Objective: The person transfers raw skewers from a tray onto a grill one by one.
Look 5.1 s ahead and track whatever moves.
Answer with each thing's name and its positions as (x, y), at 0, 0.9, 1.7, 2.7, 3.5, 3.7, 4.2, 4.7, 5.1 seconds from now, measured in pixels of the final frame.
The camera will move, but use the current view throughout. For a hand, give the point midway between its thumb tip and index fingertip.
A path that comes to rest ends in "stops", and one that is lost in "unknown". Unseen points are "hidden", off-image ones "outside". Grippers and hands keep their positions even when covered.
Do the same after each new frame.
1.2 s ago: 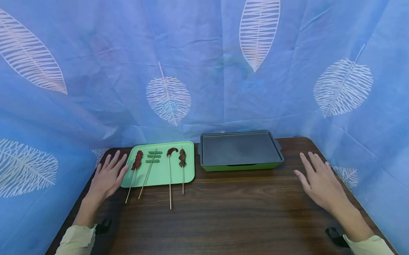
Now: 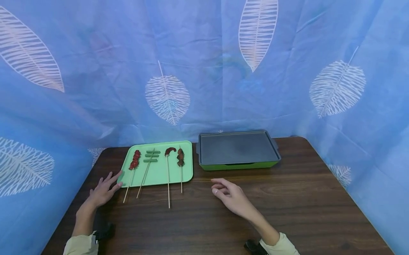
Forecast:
brown meat skewer: (181, 163) (181, 163) (182, 163) (181, 157) (200, 150) (204, 149) (212, 150) stops
right hand: (216, 185) (194, 184) (187, 184) (189, 183) (209, 177) (213, 176) (220, 175) stops

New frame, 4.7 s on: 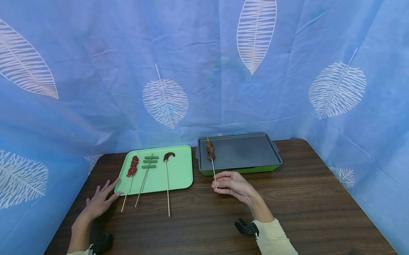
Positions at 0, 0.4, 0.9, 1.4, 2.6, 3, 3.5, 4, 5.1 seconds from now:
curved red tentacle skewer: (167, 180) (167, 180) (167, 180) (167, 180) (167, 180) (167, 180) (168, 179) (168, 178) (182, 171)
right hand: (219, 181) (220, 181) (221, 181) (223, 171) (182, 193) (179, 195) (174, 194) (172, 196) (190, 194)

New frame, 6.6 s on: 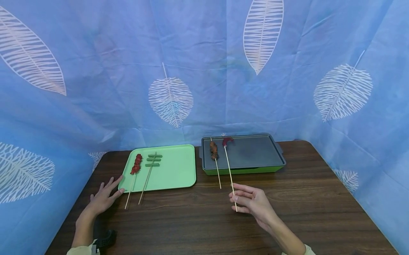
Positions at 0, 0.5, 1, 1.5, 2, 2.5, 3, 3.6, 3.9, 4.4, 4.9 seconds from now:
right hand: (237, 191) (239, 190) (241, 186) (236, 180) (199, 188) (175, 190) (161, 189) (151, 189) (151, 186) (153, 187) (156, 188)

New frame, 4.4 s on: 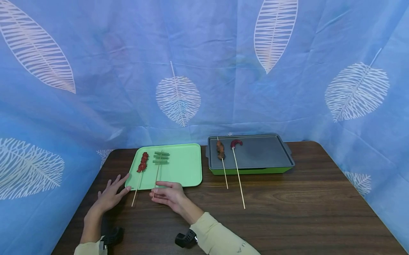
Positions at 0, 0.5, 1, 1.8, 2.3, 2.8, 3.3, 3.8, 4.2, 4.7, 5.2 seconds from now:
green bean skewer: (160, 161) (160, 159) (167, 157) (181, 154) (205, 149) (229, 142) (243, 139) (250, 144) (255, 147) stops
right hand: (159, 186) (162, 187) (170, 190) (187, 191) (214, 186) (239, 178) (253, 173) (260, 175) (266, 175) (270, 177) (277, 172)

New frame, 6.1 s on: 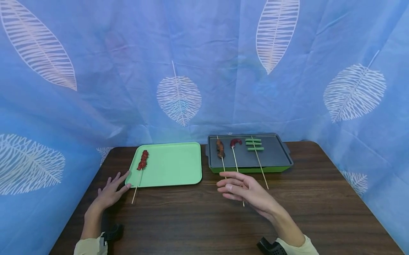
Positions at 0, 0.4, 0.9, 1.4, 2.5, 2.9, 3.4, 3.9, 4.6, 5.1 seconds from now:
red meat chunk skewer: (142, 164) (142, 164) (142, 164) (142, 164) (144, 165) (145, 166) (147, 162) (159, 156) (192, 156) (225, 151)
right hand: (228, 180) (201, 193) (177, 189) (160, 192) (144, 186) (147, 187) (152, 188) (166, 188) (204, 193) (238, 186)

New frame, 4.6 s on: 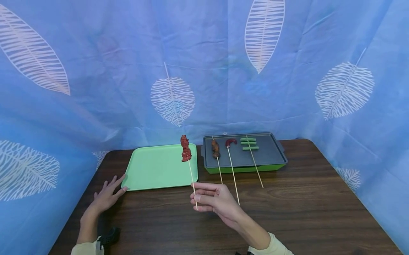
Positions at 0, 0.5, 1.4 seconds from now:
red meat chunk skewer: (187, 155) (219, 150) (264, 148)
right hand: (198, 191) (232, 184) (277, 176)

